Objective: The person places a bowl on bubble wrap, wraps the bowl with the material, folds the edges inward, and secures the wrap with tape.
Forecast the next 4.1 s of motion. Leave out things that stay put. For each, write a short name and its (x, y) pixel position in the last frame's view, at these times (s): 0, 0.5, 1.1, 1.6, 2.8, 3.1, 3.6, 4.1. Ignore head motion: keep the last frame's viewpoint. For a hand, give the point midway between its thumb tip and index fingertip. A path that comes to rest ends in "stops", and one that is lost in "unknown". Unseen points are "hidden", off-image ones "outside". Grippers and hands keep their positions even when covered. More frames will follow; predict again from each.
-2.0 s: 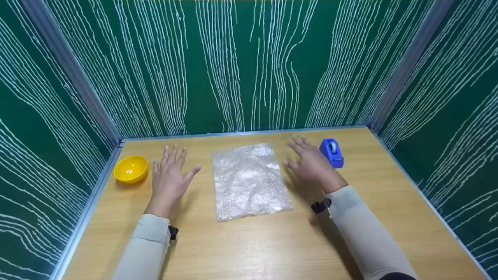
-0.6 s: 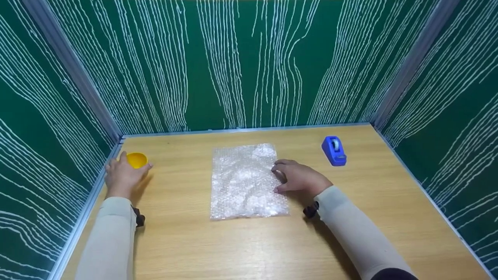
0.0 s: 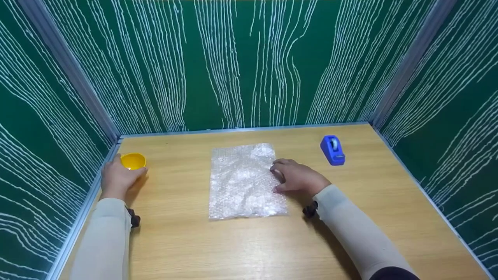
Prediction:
yellow bowl: (131, 165) (130, 166) (132, 166) (155, 158) (233, 159) (243, 163) (248, 168) (248, 169)
left hand: (142, 161) (142, 169) (144, 168) (165, 159) (243, 161) (253, 163) (258, 168) (259, 172)

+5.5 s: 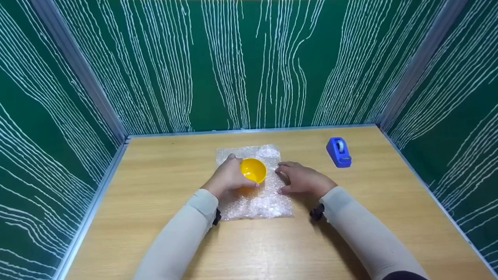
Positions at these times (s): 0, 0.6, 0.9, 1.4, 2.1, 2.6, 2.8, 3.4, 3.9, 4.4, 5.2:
right hand: (286, 180) (285, 180) (285, 180) (289, 195) (295, 208) (292, 205) (292, 206) (294, 204) (293, 201) (289, 190) (279, 169)

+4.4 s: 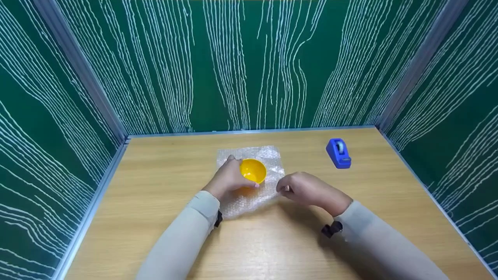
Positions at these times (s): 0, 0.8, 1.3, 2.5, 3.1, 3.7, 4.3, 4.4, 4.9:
clear bubble wrap sheet: (252, 185) (250, 182) (249, 180) (247, 178) stops
left hand: (261, 173) (260, 173) (259, 167) (256, 162) (253, 165) stops
right hand: (289, 191) (279, 169) (270, 163) (256, 159) (265, 154) (285, 151) stops

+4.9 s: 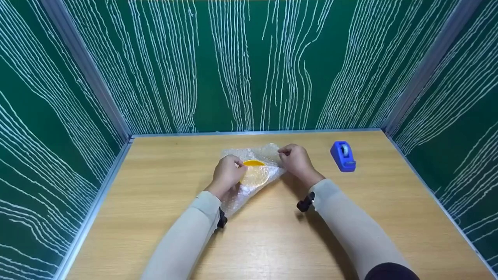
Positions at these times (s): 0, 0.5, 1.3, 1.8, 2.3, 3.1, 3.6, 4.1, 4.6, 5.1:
clear bubble wrap sheet: (251, 177) (251, 177) (248, 179) (246, 181) (245, 181) (240, 181) stops
left hand: (254, 167) (254, 167) (255, 168) (253, 168) (253, 164) (231, 154) (232, 156) (235, 153) (236, 152) (248, 151)
right hand: (289, 152) (283, 153) (270, 165) (268, 173) (267, 180) stops

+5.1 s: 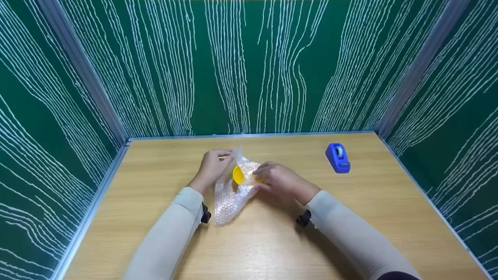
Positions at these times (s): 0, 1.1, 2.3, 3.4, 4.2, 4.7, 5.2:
clear bubble wrap sheet: (237, 185) (242, 188) (241, 187) (241, 184) (244, 180) stops
left hand: (244, 153) (261, 174) (241, 201) (231, 202) (247, 180) (256, 171) (255, 171)

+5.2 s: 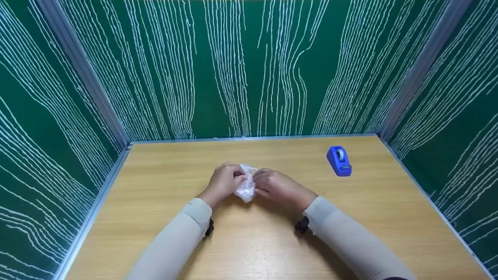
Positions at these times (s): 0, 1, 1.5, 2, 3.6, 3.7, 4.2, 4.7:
left hand: (256, 175) (255, 187) (255, 191) stops
right hand: (261, 187) (259, 189) (262, 184) (299, 153) (358, 159) (358, 159) (360, 160) (363, 159)

